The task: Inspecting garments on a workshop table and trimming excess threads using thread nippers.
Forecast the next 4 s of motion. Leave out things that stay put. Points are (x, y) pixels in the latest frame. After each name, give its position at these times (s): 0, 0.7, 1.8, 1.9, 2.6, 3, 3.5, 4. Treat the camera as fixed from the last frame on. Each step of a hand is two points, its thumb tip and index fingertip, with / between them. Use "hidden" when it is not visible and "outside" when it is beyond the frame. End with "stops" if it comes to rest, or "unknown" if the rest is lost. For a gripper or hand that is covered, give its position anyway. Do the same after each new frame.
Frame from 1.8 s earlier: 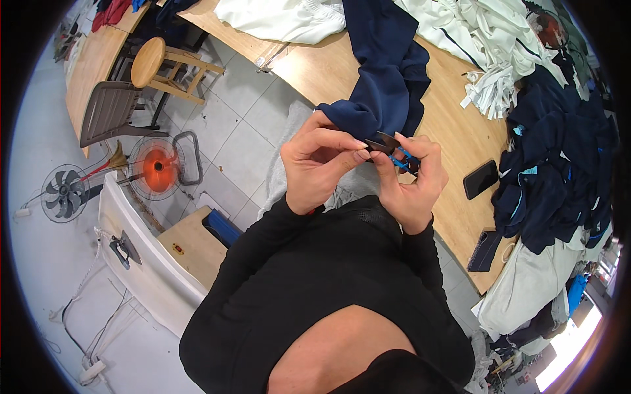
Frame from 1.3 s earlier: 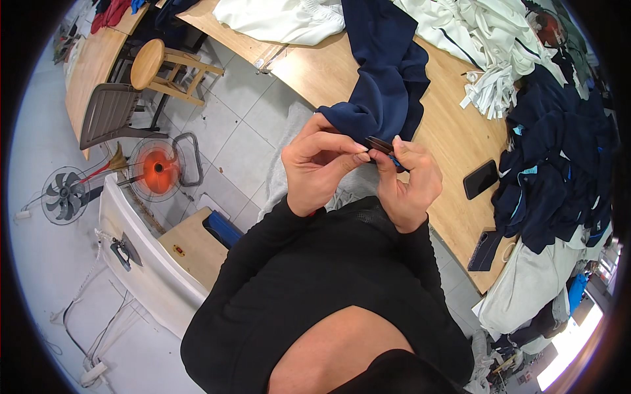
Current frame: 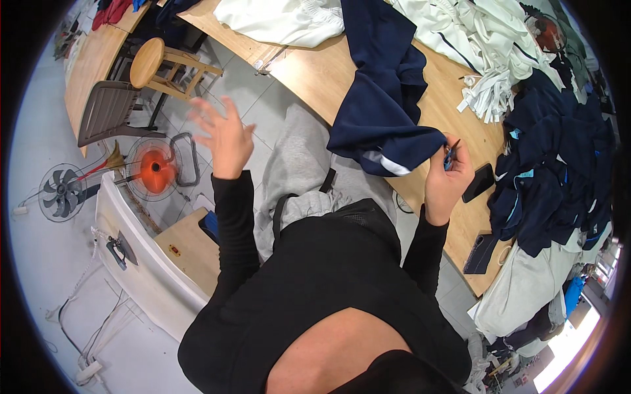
navy garment with white stripe: (383, 98) (384, 103) (379, 92) (378, 85) (403, 98) (402, 98) (399, 114) (398, 124)
blue thread nippers: (450, 156) (459, 170) hidden hidden (451, 178) (399, 167) (456, 161) (494, 178)
left hand: (256, 116)/(242, 89) (295, 119)/(290, 110) (295, 85)/(307, 80) (295, 52)/(306, 53) (323, 138)/(325, 139) (330, 138)/(329, 135) (319, 110)/(332, 107) (299, 128)/(309, 133)
right hand: (433, 140)/(437, 136) (449, 153)/(458, 156) (447, 115)/(449, 109) (480, 112)/(482, 105) (440, 168)/(435, 169) (394, 168)/(400, 160) (451, 159)/(446, 155) (484, 175)/(485, 169)

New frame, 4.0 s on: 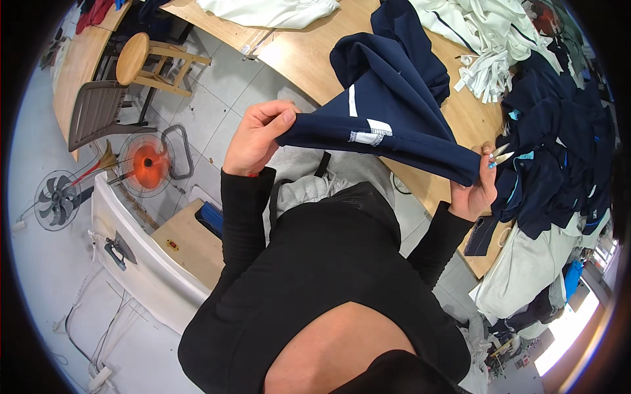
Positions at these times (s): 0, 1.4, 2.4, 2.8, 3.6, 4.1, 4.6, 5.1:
navy garment with white stripe: (394, 103) (390, 83) (393, 72) stops
blue thread nippers: (496, 159) (464, 153) (392, 147) (390, 144) (401, 141) (401, 144) (403, 144) (397, 145)
left hand: (288, 112)/(299, 117) (298, 112)/(297, 75) (348, 139)/(353, 97) (350, 145)/(359, 104) (350, 146)/(358, 105) (350, 148)/(363, 106) stops
right hand: (486, 156)/(486, 149) (464, 141)/(462, 122) (369, 145)/(393, 127) (371, 142)/(391, 131) (379, 137)/(399, 129) (380, 141)/(397, 131) stops

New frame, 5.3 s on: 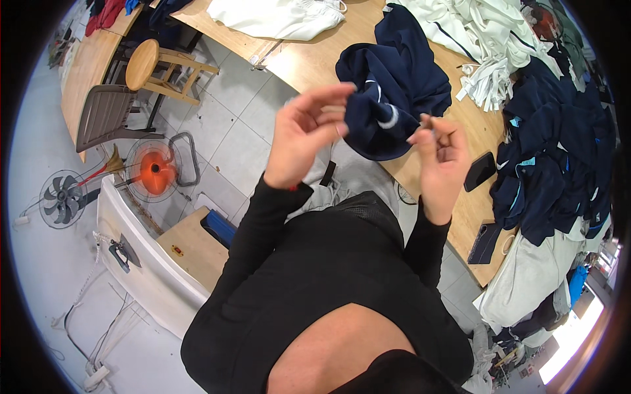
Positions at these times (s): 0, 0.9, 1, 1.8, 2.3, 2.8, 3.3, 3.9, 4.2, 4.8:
blue thread nippers: (427, 124) (440, 144) (440, 145) (432, 148) (392, 143) stops
left hand: (342, 128)/(347, 90) (336, 131)/(342, 132) (351, 137)/(356, 143) (346, 116)/(359, 107) (361, 128)/(364, 112) (362, 129)/(364, 113) (364, 129)/(364, 115) (365, 130)/(365, 116) (365, 129)/(364, 117) (369, 132)/(366, 121)
right hand: (411, 132)/(420, 125) (437, 130)/(436, 137) (436, 131)/(436, 137) (420, 138)/(413, 137) (377, 136)/(387, 137) (374, 138)/(385, 140) stops

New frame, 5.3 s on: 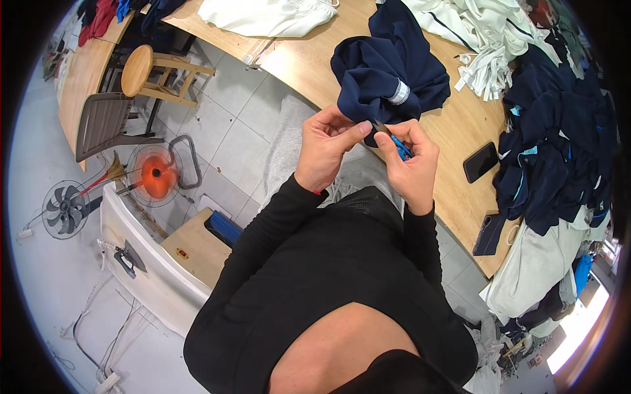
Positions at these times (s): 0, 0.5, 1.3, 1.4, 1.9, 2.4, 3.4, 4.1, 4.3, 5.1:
navy garment with white stripe: (390, 72) (392, 72) (392, 72) (392, 73) (391, 73) (391, 73) (377, 77) (386, 79) (376, 103) (377, 100)
blue thread nippers: (393, 141) (393, 140) (393, 138) (393, 138) (393, 141) (402, 142) (458, 161) (490, 140) (470, 157) (423, 144)
left hand: (368, 126)/(363, 116) (369, 130)/(365, 117) (369, 129)/(367, 113) (369, 129)/(367, 115) (367, 130)/(365, 116) (369, 132)/(367, 119) (290, 112)/(279, 93) (301, 95)/(307, 77) (314, 121)/(311, 104) (359, 125)/(357, 115)
right hand: (377, 134)/(387, 137) (376, 132)/(386, 135) (376, 130)/(384, 134) (375, 131)/(384, 135) (377, 133)/(385, 138) (383, 130)/(390, 135) (445, 144)/(451, 142) (477, 126)/(479, 127) (456, 144)/(456, 145) (403, 135)/(402, 131)

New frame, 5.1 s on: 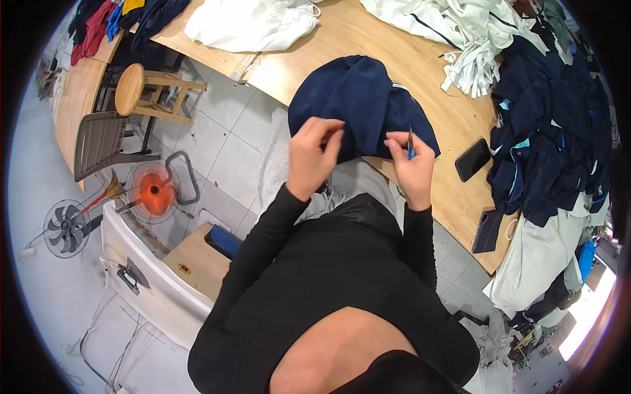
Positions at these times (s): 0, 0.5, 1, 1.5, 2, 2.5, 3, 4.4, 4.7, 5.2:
navy garment with white stripe: (361, 108) (359, 108) (359, 111) (361, 110) (358, 109) (346, 117) (342, 118) (356, 116) stops
blue thread nippers: (410, 147) (414, 149) (383, 164) (381, 148) (409, 127) (438, 150) (427, 146) (428, 151) (428, 149) (428, 143)
left hand: (344, 134)/(342, 125) (333, 125)/(332, 121) (319, 125)/(325, 115) (329, 136)/(316, 101) (320, 123)/(313, 109) (255, 113)/(266, 111) (256, 111)/(271, 107) (336, 132)/(329, 124) (347, 134)/(341, 130) (311, 119)/(299, 105)
right hand: (390, 140)/(388, 136) (397, 144)/(394, 136) (366, 148)/(367, 142) (355, 138)/(358, 127) (384, 120)/(388, 117) (437, 143)/(436, 137) (430, 136)/(421, 125) (412, 144)/(414, 139) stops

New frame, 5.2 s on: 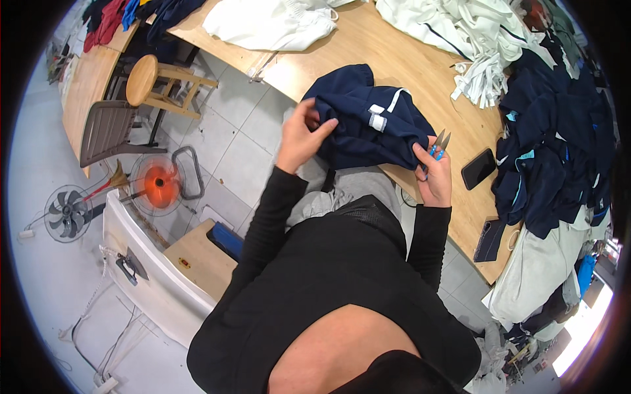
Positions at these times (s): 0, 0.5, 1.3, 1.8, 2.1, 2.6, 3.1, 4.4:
navy garment with white stripe: (367, 118) (440, 43) (380, 92) stops
blue thread nippers: (437, 149) (582, 153) (451, 165) (457, 150) stops
left hand: (325, 120)/(314, 105) outside (272, 163)/(282, 153) (346, 171)/(349, 121) (376, 202)/(387, 162) (364, 195)/(375, 147) (354, 177)/(358, 129) (381, 211)/(417, 169)
right hand: (418, 147)/(424, 142) (569, 123)/(578, 114) (443, 171)/(447, 164) (399, 157)/(407, 129) (357, 167)/(350, 149) (369, 175)/(388, 142) (371, 191)/(391, 143) (350, 233)/(358, 216)

